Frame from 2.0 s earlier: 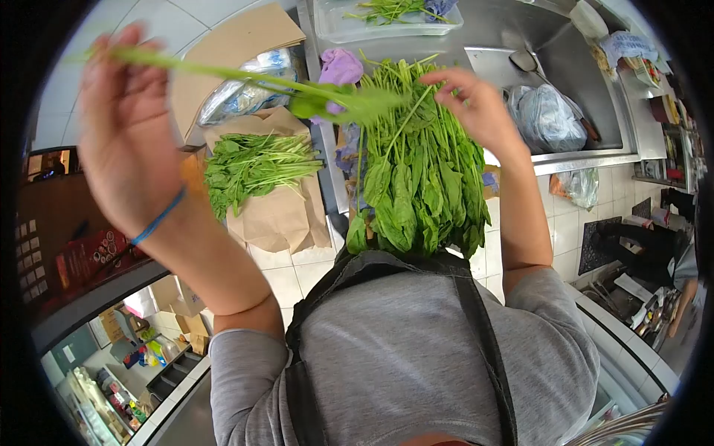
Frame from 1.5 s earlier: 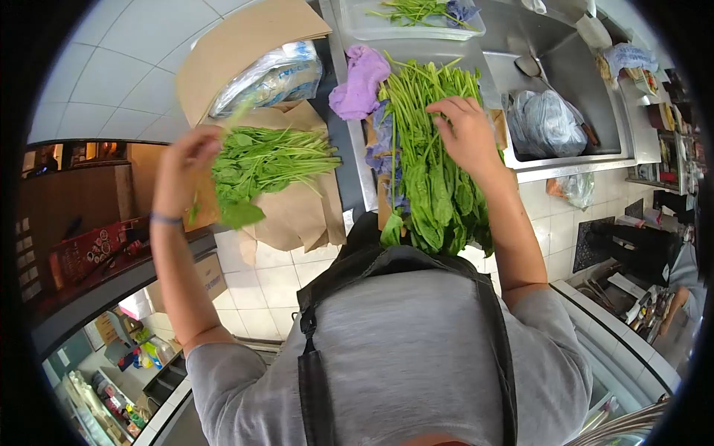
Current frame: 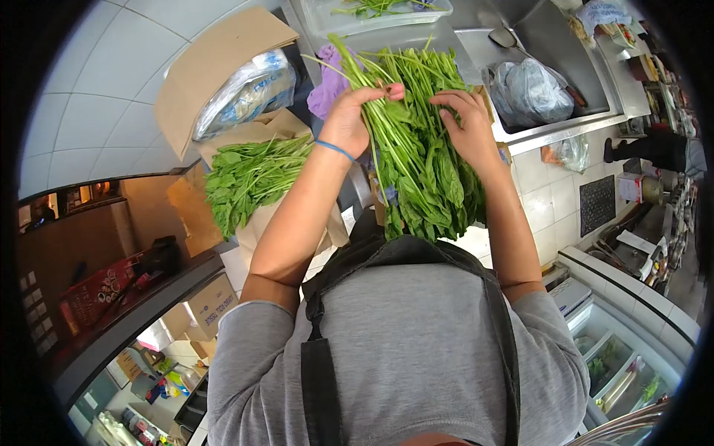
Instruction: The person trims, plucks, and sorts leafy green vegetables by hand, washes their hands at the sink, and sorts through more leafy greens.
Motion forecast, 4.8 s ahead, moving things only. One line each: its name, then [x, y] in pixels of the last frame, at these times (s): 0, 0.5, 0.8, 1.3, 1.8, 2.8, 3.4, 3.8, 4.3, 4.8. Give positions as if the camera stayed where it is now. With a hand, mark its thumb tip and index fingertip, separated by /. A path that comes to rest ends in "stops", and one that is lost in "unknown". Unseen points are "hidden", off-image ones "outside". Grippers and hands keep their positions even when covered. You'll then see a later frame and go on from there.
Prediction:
bunch of leafy greens: [393, 143] [385, 140] [379, 134] [407, 81] [406, 104] [329, 111] [409, 103] [437, 108] [424, 99] [424, 105]
left hand: [381, 91]/[388, 84] [362, 100]/[366, 90] [343, 101]/[360, 66] outside [372, 6]/[394, 8] [286, 81]/[293, 28] [353, 27]/outside [352, 9]/outside [361, 5]/outside [419, 31]/outside
right hand: [447, 111]/[436, 98] [405, 97]/[397, 85] [390, 113]/[376, 101] [444, 50]/[391, 55] [414, 91]/[421, 66] [339, 87]/[331, 83] [422, 83]/[417, 77] [466, 82]/[443, 65] [455, 100]/[430, 90] [441, 101]/[444, 72]

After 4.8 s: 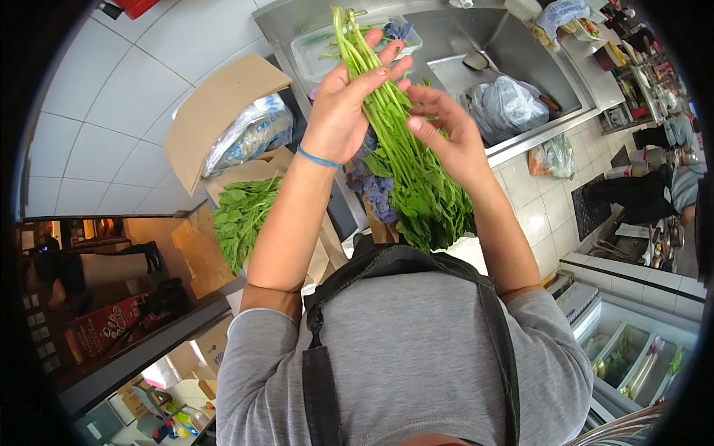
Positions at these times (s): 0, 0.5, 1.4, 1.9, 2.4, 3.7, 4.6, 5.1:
bunch of leafy greens: [396, 125] [405, 132] [398, 138] [399, 145] [410, 154] [337, 147] [368, 104] [364, 98]
left hand: [384, 69]/[380, 37] [407, 89]/[399, 47] [388, 99]/[398, 58] [391, 108]/[404, 65] [406, 116]/[421, 79] [314, 127]/[306, 97] [343, 29]/[342, 2] [265, 28]/[275, 10]
right hand: [410, 120]/[410, 98] [407, 71]/[405, 64] [409, 97]/[413, 80] [421, 101]/[409, 91] [405, 98]/[409, 84] [368, 47]/[370, 47] [407, 126]/[392, 112] [414, 121]/[391, 89]

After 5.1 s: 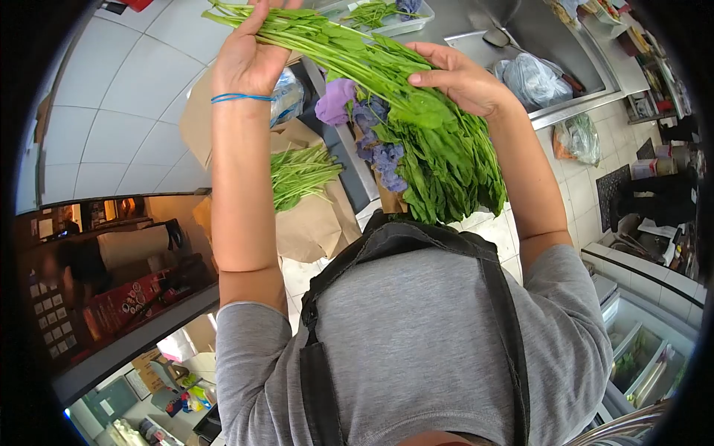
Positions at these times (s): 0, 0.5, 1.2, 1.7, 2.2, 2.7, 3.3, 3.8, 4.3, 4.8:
bunch of leafy greens: [359, 61] [348, 64] [381, 67] [395, 87] [394, 84] [393, 85] [392, 86] [396, 84] stops
left hand: [256, 4]/outside [266, 19]/[269, 5] [306, 5]/[319, 1] [335, 12]/[353, 2] [340, 17]/[354, 12] unknown
right hand: [410, 81]/[389, 52] [389, 96]/[390, 82] [402, 95]/[387, 68] [413, 97]/[397, 77] [425, 66]/[424, 61] [419, 61]/[419, 61] [427, 55]/[416, 51] [415, 73]/[411, 63] [414, 66]/[407, 59] [418, 68]/[418, 65]

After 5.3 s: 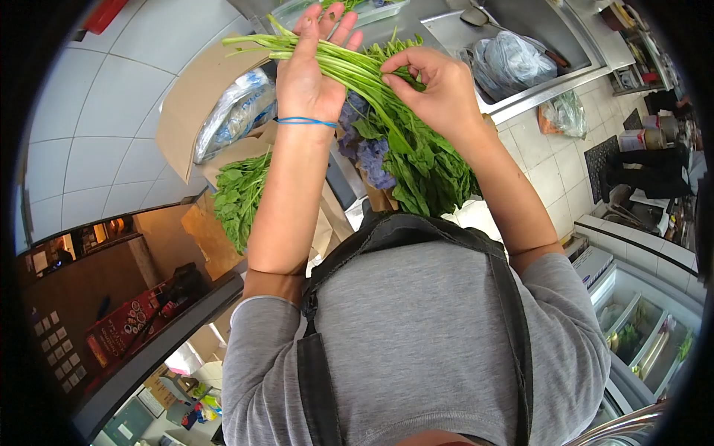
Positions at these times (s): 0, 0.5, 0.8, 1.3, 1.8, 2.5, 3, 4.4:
bunch of leafy greens: [366, 78] [333, 88] [273, 121] [234, 150] [234, 168] [232, 159] [207, 171] [217, 159]
left hand: [303, 20]/[324, 9] [248, 52]/[265, 34] [155, 127]/[160, 98] [126, 196]/[122, 171] [139, 198]/[104, 185] [145, 177]/[125, 162] [143, 176]/[121, 165] [145, 173]/[124, 158]
right hand: [390, 81]/[392, 69] outside outside [344, 6]/outside [303, 123]/[276, 144] [298, 157]/[281, 85] [256, 174]/[247, 163] [283, 140]/[274, 131]

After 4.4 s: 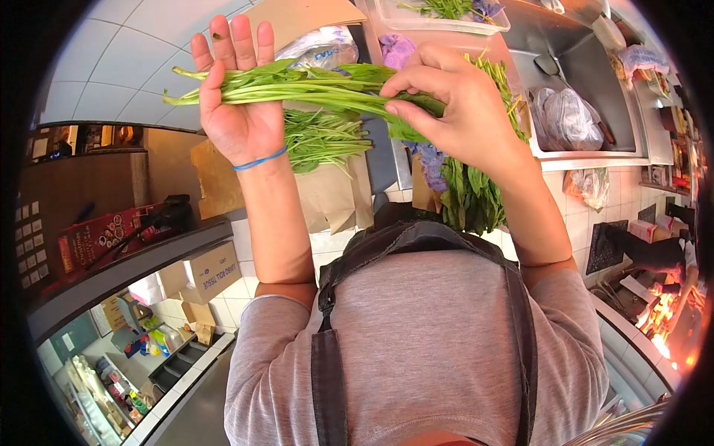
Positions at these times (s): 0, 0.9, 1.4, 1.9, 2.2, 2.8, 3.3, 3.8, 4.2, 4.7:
bunch of leafy greens: [318, 89] [341, 106] [349, 112] [353, 118] [363, 123] [368, 123] [325, 105] [293, 102] [258, 130] [175, 155]
left hand: [216, 68]/[198, 42] [246, 53]/[266, 35] [292, 49]/[308, 39] [296, 47]/[318, 37] [315, 39]/[326, 33] [308, 44]/[329, 29] [240, 47]/[264, 30] [183, 80]/[203, 58] [150, 153]/[159, 135] [176, 115]/[174, 96]
right hand: [399, 104]/[394, 91] [379, 98]/[378, 97] [383, 81]/[381, 83] [378, 93]/[382, 97] [358, 103]/[364, 97] [360, 95]/[359, 88] [429, 96]/[428, 78] [471, 84]/[468, 79] outside [493, 8]/outside

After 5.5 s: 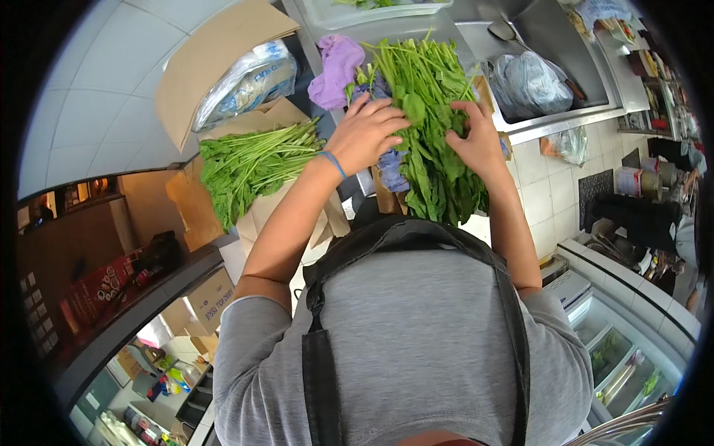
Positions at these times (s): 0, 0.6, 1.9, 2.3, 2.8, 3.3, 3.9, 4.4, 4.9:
leafy green stalk: hidden [446, 95] [422, 116] [399, 123] [223, 149] hidden hidden hidden hidden
thin stalk with dark leaf: hidden hidden [513, 130] [402, 132] [223, 149] hidden hidden hidden hidden
leafy green stalk: hidden hidden hidden hidden [427, 58] [457, 96] [387, 125] [306, 134] hidden
left hand: [397, 141]/[407, 122] [425, 117]/[422, 98] [404, 75]/[400, 68] [387, 67]/[390, 63] [232, 146]/[223, 116] [346, 126]/[350, 115] [378, 127]/[389, 125] [287, 151]/[299, 151] unknown
right hand: [450, 131]/[456, 106] [466, 154]/[468, 126] [517, 144]/[514, 119] [415, 143]/[407, 118] [454, 68]/[453, 61] [462, 93]/[458, 83] [404, 123]/[391, 105] [389, 73]/[385, 71] unknown

